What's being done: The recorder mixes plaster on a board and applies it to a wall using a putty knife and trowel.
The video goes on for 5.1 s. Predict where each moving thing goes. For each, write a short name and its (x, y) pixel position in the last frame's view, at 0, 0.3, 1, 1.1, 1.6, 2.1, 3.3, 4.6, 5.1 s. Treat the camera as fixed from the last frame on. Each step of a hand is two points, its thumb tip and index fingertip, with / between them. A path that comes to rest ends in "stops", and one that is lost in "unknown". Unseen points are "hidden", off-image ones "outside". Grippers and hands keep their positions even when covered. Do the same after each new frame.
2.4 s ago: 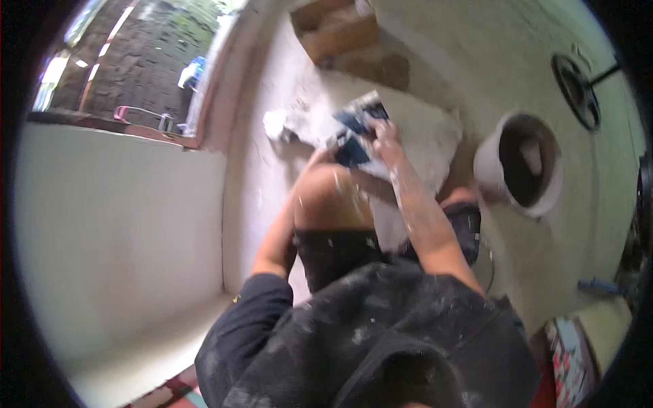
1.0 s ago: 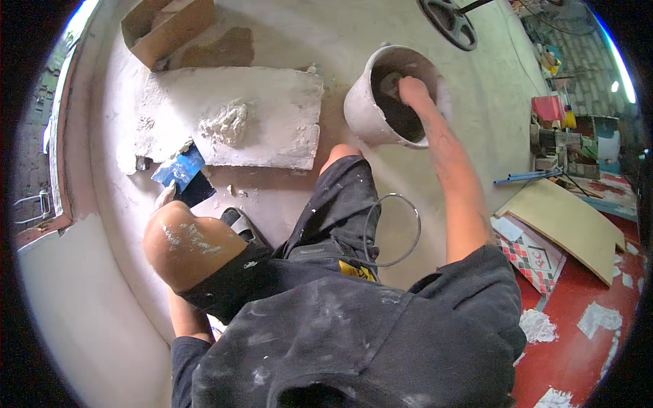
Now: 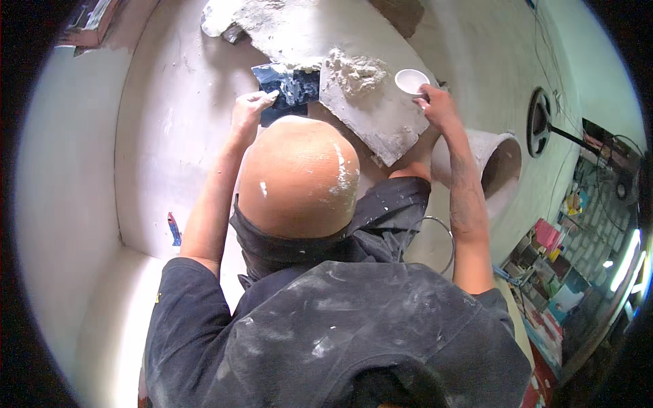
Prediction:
plaster-coated blue steel scraper: (288, 83) (291, 84) (293, 84) (293, 82) (317, 74) (356, 79) (415, 88) (367, 78) (397, 87)
dark blue steel scraper: (283, 112) (286, 111) (289, 110) (288, 110) (310, 108) (349, 116) (320, 63) (370, 53) (370, 51)
small white plastic cup: (411, 83) (386, 76) (409, 74) (440, 80) (498, 178) (499, 167) stops
left hand: (275, 96)/(275, 105) (277, 94)/(277, 105) (279, 93)/(278, 104) (277, 93)/(276, 104) (303, 80)/(303, 86) (349, 91)/(348, 95) (319, 70)/(314, 54) (362, 63)/(366, 54) (357, 47)/(366, 34)
right hand: (418, 99)/(422, 93) (396, 90)/(400, 84) (421, 94)/(426, 87) (448, 104)/(450, 96) (499, 184)/(501, 186) (378, 100)/(383, 106) (434, 83)/(432, 80) (373, 82)/(377, 78) (406, 103)/(406, 101)

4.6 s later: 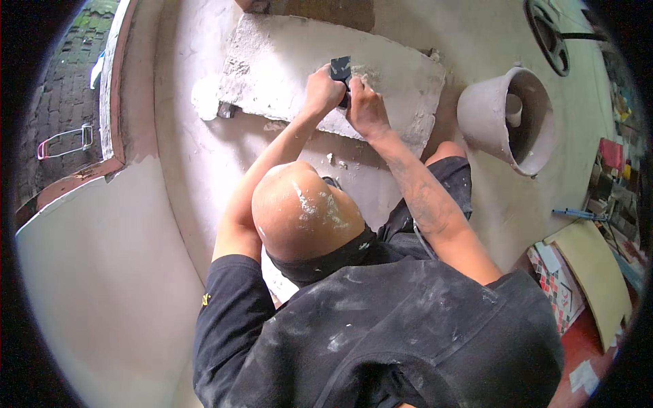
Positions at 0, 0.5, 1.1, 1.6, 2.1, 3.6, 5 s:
plaster-coated blue steel scraper: (347, 94) (374, 89) (372, 94) (358, 123) (346, 83) (353, 85) (342, 60)
dark blue steel scraper: (340, 69) (335, 70) (337, 64) (286, 92) (300, 122) (311, 124) (305, 127)
left hand: (338, 82)/(338, 72) (322, 74)/(324, 57) (326, 77)/(327, 70) (286, 103)/(281, 96) (300, 131)/(295, 124) (311, 131)/(305, 123) (306, 137)/(299, 128)
right hand: (354, 95)/(355, 89) (390, 97)/(388, 97) (377, 108)/(378, 110) (363, 134)/(358, 131) (363, 79)/(357, 76) (368, 85)/(365, 83) (354, 59)/(347, 62)

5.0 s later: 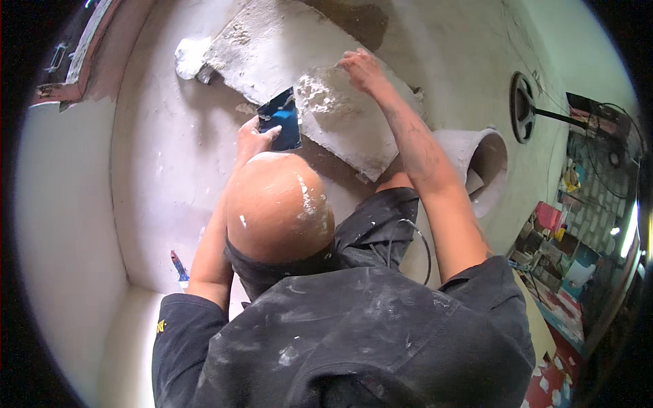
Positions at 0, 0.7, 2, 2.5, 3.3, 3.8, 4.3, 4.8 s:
plaster-coated blue steel scraper: (339, 67) (355, 77) (336, 111) (342, 78) (342, 93) (340, 94) (355, 136) (324, 94)
dark blue steel scraper: (281, 119) (285, 114) (304, 58) (287, 70) (295, 72) (296, 75) (301, 69) (297, 50)
left hand: (278, 129)/(274, 118) (281, 121)/(277, 111) (296, 59)/(294, 48) (284, 72)/(280, 64) (292, 75)/(289, 67) (294, 77)/(289, 68) (295, 72)/(291, 65) (293, 51)/(285, 42)
right hand: (350, 70)/(342, 71) (368, 80)/(362, 78) (352, 98)/(354, 105) (351, 91)/(350, 79) (357, 94)/(348, 93) (357, 96)/(350, 91) (358, 124)/(360, 120) (342, 86)/(334, 82)

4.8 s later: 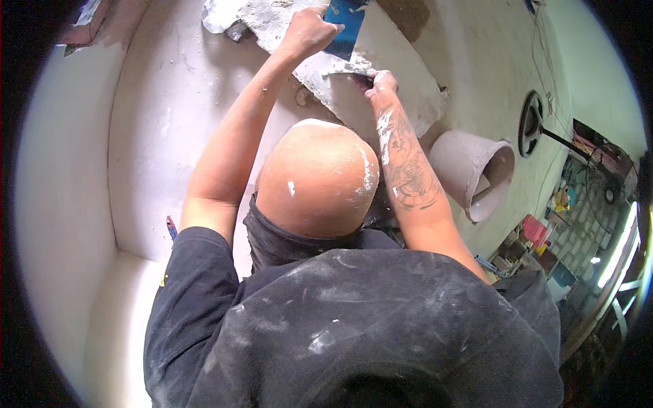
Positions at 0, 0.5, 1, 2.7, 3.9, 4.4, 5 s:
plaster-coated blue steel scraper: (354, 75) (388, 72) (370, 73) (366, 54) (375, 71) (334, 38) (360, 64)
dark blue steel scraper: (345, 28) (331, 41) (325, 56) (331, 59) (343, 75) (332, 91) (345, 88)
left hand: (342, 27)/(333, 16) (330, 42)/(324, 34) (324, 60)/(318, 51) (326, 63)/(320, 53) (327, 72)/(334, 66) (315, 95)/(325, 87) (323, 95)/(336, 83)
right hand: (374, 71)/(367, 65) (394, 66)/(395, 59) (376, 80)/(373, 76) (382, 63)/(378, 60) (392, 69)/(379, 68) (345, 36)/(335, 40) (375, 61)/(373, 63)

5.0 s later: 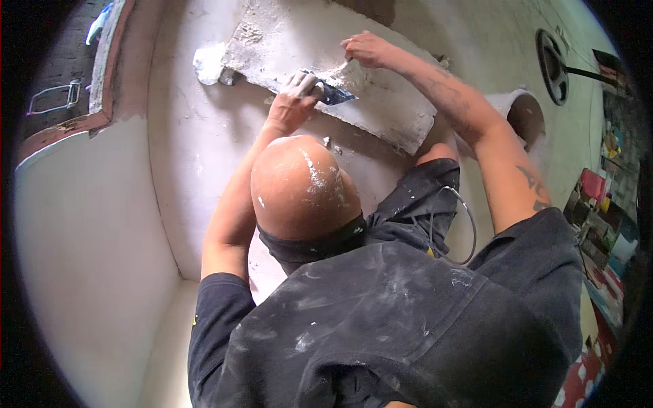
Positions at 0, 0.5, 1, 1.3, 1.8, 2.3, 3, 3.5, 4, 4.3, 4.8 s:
plaster-coated blue steel scraper: (345, 64) (380, 68) (372, 78) (378, 74) (381, 76) (355, 68) (355, 74) (344, 62) (351, 68) (354, 69) (365, 85)
dark blue steel scraper: (332, 93) (327, 73) (316, 49) (313, 54) (295, 47) (324, 75) (327, 71) (336, 55) (342, 57) (331, 60) (326, 60)
left hand: (315, 106)/(320, 91) (320, 81)/(323, 78) (297, 52)/(312, 46) (287, 55)/(302, 46) (282, 60)/(291, 50) (320, 71)/(312, 66) (318, 67)/(317, 58) (326, 60)/(327, 45) (332, 61)/(335, 45) (325, 62)/(323, 37) (319, 56)/(310, 34)
right hand: (357, 56)/(357, 59) (374, 54)/(381, 51) (372, 76)/(374, 69) (379, 73)/(381, 69) (384, 74)/(384, 73) (363, 73)/(373, 58) (362, 73)/(368, 58) (353, 72)/(357, 62) (357, 79)/(362, 67) (360, 77)/(365, 65) (368, 89)/(373, 79)

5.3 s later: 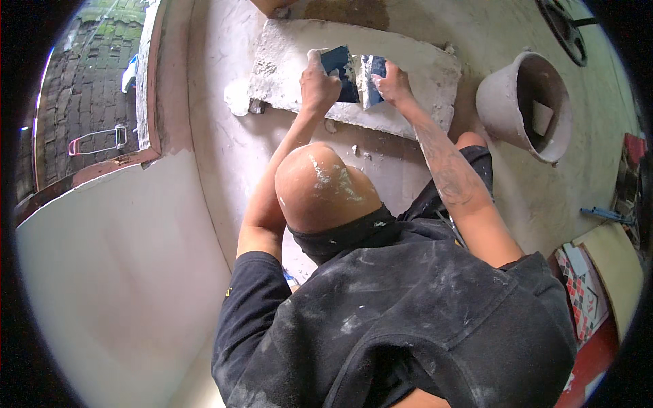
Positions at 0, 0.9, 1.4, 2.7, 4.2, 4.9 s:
dark blue steel scraper: (340, 73) (339, 85) (337, 82) (343, 92) (322, 116) (318, 119)
left hand: (333, 71)/(322, 57) (332, 76)/(325, 70) (329, 77)/(318, 73) (332, 102)/(336, 95) (318, 124)/(310, 129) (313, 126)/(305, 129)
right hand: (374, 76)/(379, 66) (379, 90)/(366, 78) (385, 97)/(381, 82) (394, 89)/(382, 78) (382, 68)/(375, 66) (384, 85)/(380, 86)

